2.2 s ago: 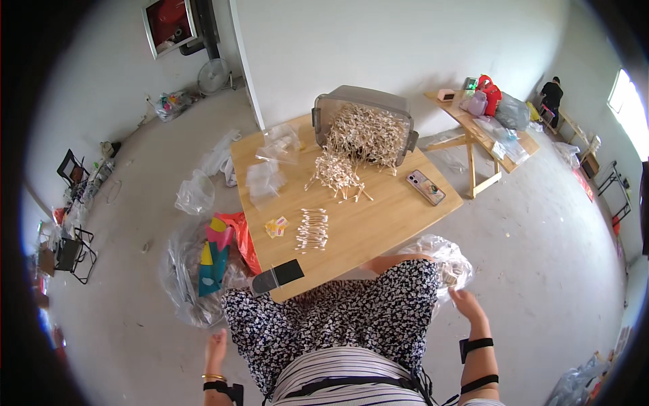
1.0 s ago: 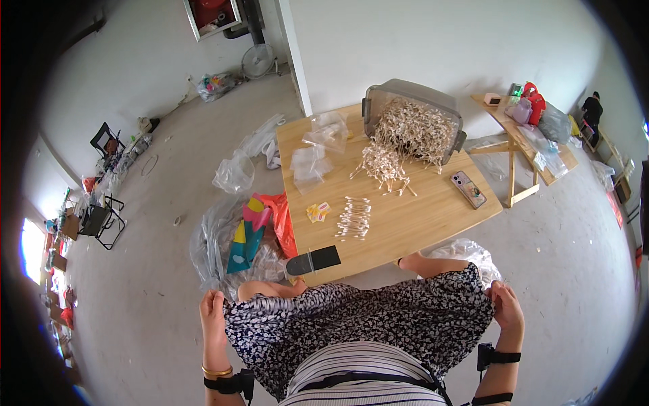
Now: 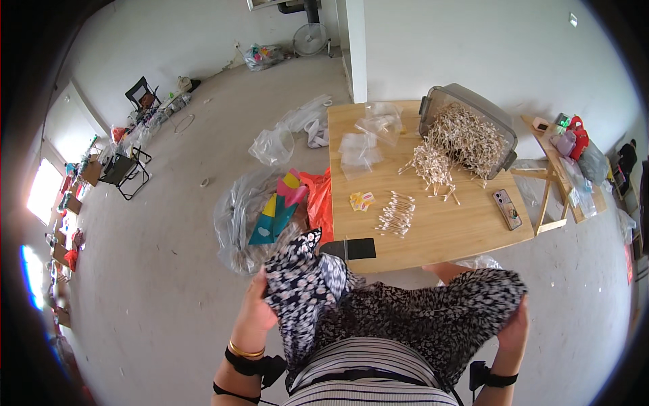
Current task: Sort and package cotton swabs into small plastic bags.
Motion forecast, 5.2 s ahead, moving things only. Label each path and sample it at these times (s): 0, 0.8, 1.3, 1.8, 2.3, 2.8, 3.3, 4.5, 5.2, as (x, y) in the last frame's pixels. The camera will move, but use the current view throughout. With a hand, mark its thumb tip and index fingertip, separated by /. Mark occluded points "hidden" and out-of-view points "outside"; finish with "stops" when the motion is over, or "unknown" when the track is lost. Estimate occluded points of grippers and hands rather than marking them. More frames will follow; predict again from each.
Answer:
left hand: (268, 272)/(287, 264) (267, 286)/(266, 286) (306, 271)/(302, 271) (341, 305)/(335, 294) (347, 302)/(342, 301) (343, 310)/(327, 298) (366, 292)/(362, 286) (399, 243)/(393, 210) (407, 242)/(396, 207)
right hand: (525, 296)/(511, 285) (501, 320)/(500, 320) (467, 293)/(469, 291) (440, 313)/(443, 307) (456, 277)/(457, 273) (438, 286)/(438, 282) (440, 261)/(439, 259) (430, 228)/(435, 215) (422, 231)/(434, 217)

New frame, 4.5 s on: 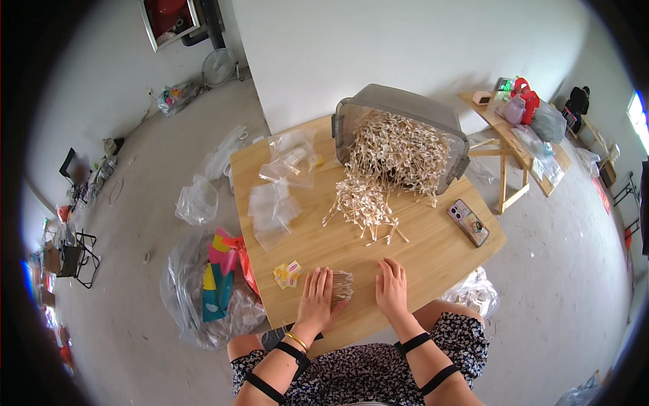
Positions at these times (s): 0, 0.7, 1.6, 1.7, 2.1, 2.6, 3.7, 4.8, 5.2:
row of cotton swabs: (336, 286) (337, 280) (336, 277) (334, 275) (334, 277) (333, 273) (331, 277) stops
left hand: (348, 303)/(330, 270) (357, 298)/(332, 264) (352, 302)/(333, 269) (352, 306)/(333, 273) (351, 312)/(331, 279) (353, 311)/(334, 276) (348, 320)/(339, 287) unknown

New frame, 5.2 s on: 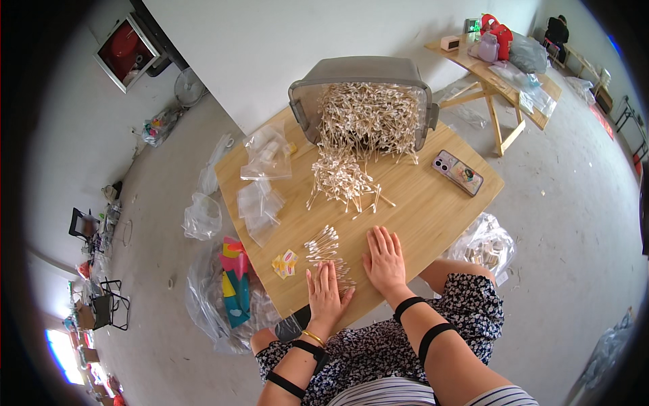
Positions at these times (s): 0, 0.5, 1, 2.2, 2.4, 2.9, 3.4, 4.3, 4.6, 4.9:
left hand: (354, 289)/(329, 262) (356, 288)/(331, 260) (350, 290)/(330, 265) (363, 299)/(338, 269) (360, 306)/(340, 275) (360, 299)/(340, 268) (323, 288)/(296, 269) (359, 282)/(332, 257) (365, 279)/(333, 255) unknown

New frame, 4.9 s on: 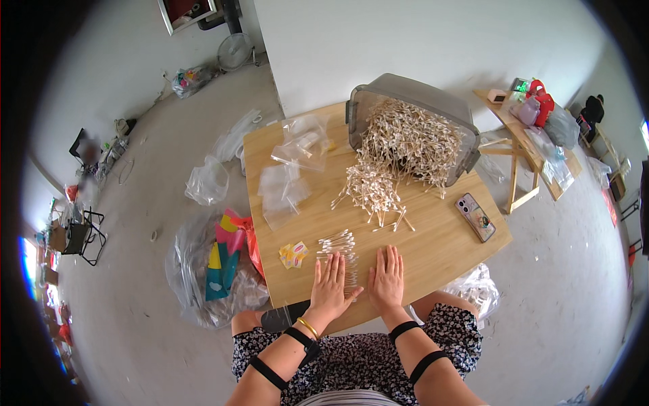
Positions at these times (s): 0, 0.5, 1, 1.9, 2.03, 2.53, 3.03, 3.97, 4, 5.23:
right hand: (373, 269)/(383, 250) (370, 269)/(381, 250) (367, 269)/(379, 249) (365, 269)/(379, 250) (366, 270)/(379, 250) (365, 270)/(377, 250) (366, 270)/(379, 250) (350, 249)/(351, 228) (356, 250)/(357, 230) (370, 281)/(382, 259)

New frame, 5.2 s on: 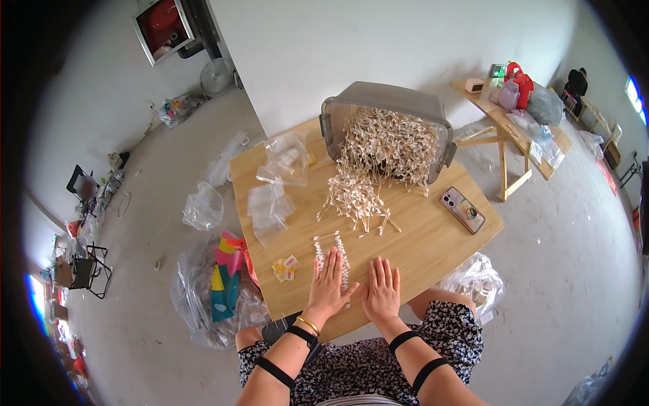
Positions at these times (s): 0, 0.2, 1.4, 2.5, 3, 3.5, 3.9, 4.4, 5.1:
left hand: (359, 285)/(338, 252) (339, 287)/(315, 262) (318, 250)/(303, 234) (334, 285)/(315, 261) (340, 295)/(321, 270) (353, 295)/(334, 269) unknown
right hand: (364, 286)/(374, 263) (366, 284)/(375, 262) (341, 254)/(340, 229) (339, 285)/(342, 259) (346, 288)/(350, 264) (370, 278)/(379, 257) unknown

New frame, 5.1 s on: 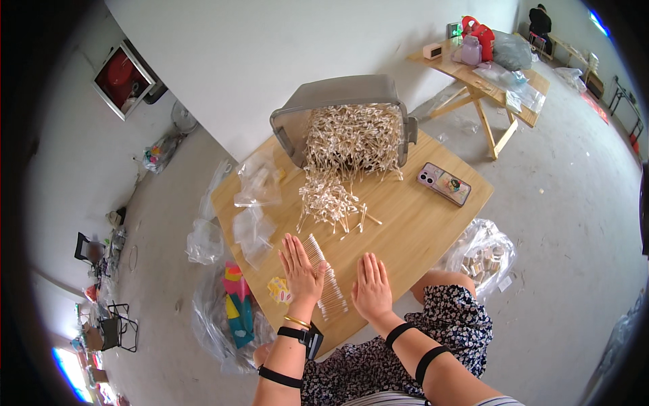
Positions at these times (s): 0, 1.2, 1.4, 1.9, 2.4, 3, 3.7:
left hand: (328, 263)/(296, 240) (337, 316)/(317, 293) (334, 315)/(315, 293) (334, 314)/(319, 293) (348, 309)/(323, 289) (348, 310)/(325, 290) (349, 310)/(317, 292)
right hand: (356, 283)/(363, 259) (366, 277)/(369, 253) (371, 281)/(367, 263) (345, 291)/(335, 282) (346, 290)/(337, 282) (346, 285)/(338, 281) (346, 307)/(344, 277)

